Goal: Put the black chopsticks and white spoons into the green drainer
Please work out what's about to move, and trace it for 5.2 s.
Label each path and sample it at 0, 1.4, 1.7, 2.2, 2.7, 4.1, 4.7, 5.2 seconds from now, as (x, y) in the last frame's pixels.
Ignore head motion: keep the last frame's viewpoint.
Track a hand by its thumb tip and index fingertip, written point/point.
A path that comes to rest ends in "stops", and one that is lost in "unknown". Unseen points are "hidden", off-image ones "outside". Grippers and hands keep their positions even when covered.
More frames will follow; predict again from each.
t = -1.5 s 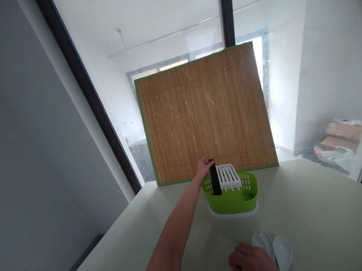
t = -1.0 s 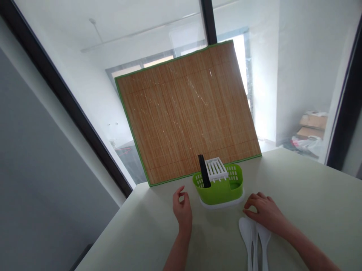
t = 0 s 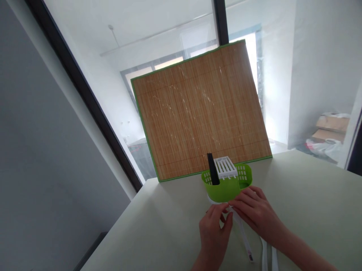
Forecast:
white plastic spoon: (240, 228) (208, 175) (208, 175) (208, 175) (208, 175) hidden hidden hidden
white plastic spoon: (264, 248) (264, 248) (264, 248) (249, 227) (239, 228) (209, 175) stops
white plastic spoon: (274, 254) (274, 254) (274, 254) (274, 254) (274, 254) (274, 254) (274, 254) (274, 239)
left hand: (228, 214)/(230, 208) (202, 169)/(198, 163) (207, 194)/(205, 185) (218, 208)/(219, 200) (229, 215)/(231, 214) (203, 168)/(201, 171) (210, 188)/(210, 185) (231, 214)/(234, 209)
right hand: (235, 208)/(229, 206) (260, 207)/(256, 209) (262, 214)/(261, 216) (245, 202)/(243, 202) (240, 210)/(235, 207) (266, 205)/(263, 204) (274, 210)/(285, 224) (271, 221)/(283, 231)

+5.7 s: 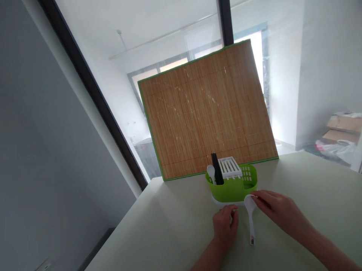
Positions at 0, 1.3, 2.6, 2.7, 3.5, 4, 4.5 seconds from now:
white plastic spoon: (251, 215) (233, 189) (212, 173) stops
left hand: (234, 213)/(237, 210) (219, 186)/(219, 185) (206, 166)/(204, 169) (205, 165)/(203, 168) (207, 171)/(204, 176) (230, 235)/(233, 236) (242, 243)/(241, 242)
right hand: (255, 198)/(251, 197) (256, 211)/(249, 201) (251, 215)/(245, 212) (251, 215)/(245, 212) (249, 215)/(243, 212) (241, 193)/(249, 178) (224, 180)/(243, 171)

